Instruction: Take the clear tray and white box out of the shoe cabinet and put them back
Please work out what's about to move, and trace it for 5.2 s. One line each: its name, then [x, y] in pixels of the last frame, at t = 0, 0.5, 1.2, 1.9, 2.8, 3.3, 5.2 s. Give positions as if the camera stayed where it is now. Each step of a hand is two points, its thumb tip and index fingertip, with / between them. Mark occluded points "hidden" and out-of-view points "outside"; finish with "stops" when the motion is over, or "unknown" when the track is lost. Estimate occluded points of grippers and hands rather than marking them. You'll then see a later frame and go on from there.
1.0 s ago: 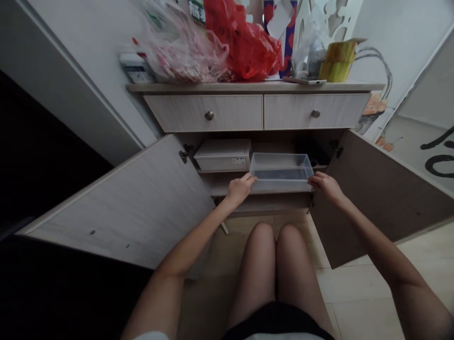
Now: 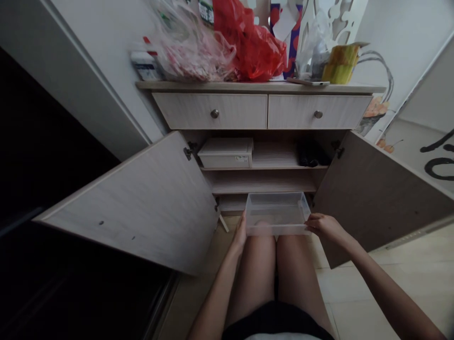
dark folded umbrella: [304, 154] [302, 149] [294, 156] [276, 202] stops
black folded umbrella: [313, 154] [313, 154] [313, 154] [313, 154] [313, 154] [308, 153] [277, 212]
right hand: [306, 228]/[305, 229] [300, 161]/[304, 159] [305, 160]/[306, 159] [298, 206]/[293, 201] [304, 169]/[306, 164] [308, 165]/[312, 159] [303, 212]/[298, 203]

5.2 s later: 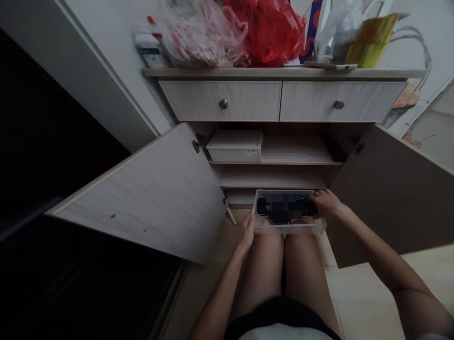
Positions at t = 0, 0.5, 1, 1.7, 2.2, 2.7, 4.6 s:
navy folded umbrella: [335, 148] [332, 146] [328, 152] [289, 217] stops
right hand: [314, 210]/[309, 201] [330, 159]/[336, 154] [331, 159]/[333, 157] [313, 215]/[312, 213] [310, 218]/[309, 220] [316, 204]/[306, 207] [317, 206]/[309, 205]

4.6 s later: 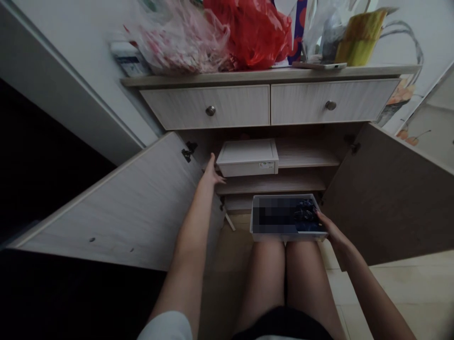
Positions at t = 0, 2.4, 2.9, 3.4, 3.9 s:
white box: hidden [271, 179] [273, 164] [272, 156] [270, 155]
right hand: [316, 211]/[308, 210] [312, 168]/[297, 175] [309, 150]/[292, 157] [310, 149]/[299, 149] [297, 168]/[298, 166]

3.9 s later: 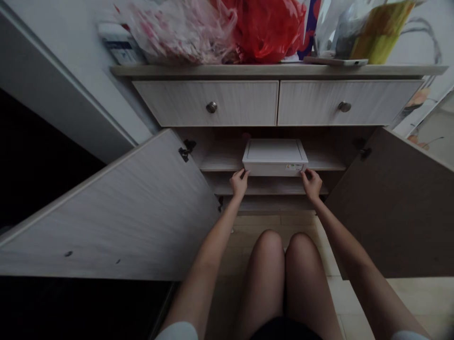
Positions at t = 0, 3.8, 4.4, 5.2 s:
white box: [275, 157] [277, 147] stops
left cabinet door: [128, 214] [212, 192] [230, 178] [228, 172]
right cabinet door: [395, 208] [357, 198] [326, 180] [321, 171]
left hand: [249, 172]/[247, 168] [220, 225]/[217, 221] [263, 182]/[262, 181] [269, 166]/[268, 165]
right hand: [302, 172]/[303, 170] [379, 237]/[379, 235] [297, 181]/[298, 183] [284, 159]/[286, 162]

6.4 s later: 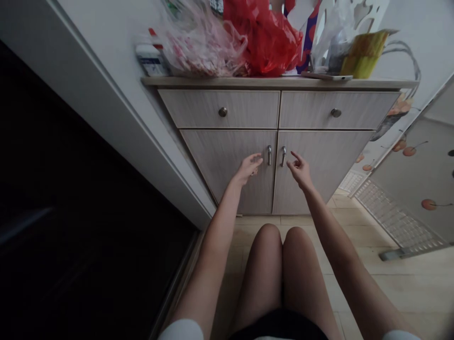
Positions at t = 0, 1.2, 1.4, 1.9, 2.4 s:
left cabinet door: [233, 170] [232, 170] [232, 170] [234, 175] [223, 182]
right cabinet door: [317, 170] [316, 171] [316, 171] [321, 177] [333, 179]
left hand: [263, 159]/[261, 156] [270, 158]/[269, 155] [271, 158]/[272, 158] [264, 177]/[264, 176] [237, 203]/[237, 201]
right hand: [286, 162]/[290, 152] [281, 157]/[285, 155] [281, 155]/[282, 158] [295, 175]/[296, 177] [327, 201]/[327, 200]

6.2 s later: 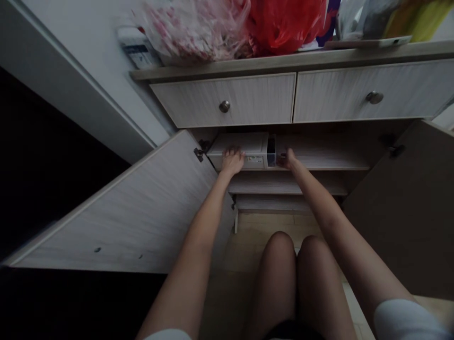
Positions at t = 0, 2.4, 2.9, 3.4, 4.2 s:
clear plastic tray: [277, 154] [297, 152] stops
right hand: [287, 148]/[280, 152] [293, 148]/[297, 145] [304, 151]/[299, 131] [334, 143]/[351, 135] [357, 180]/[367, 167]

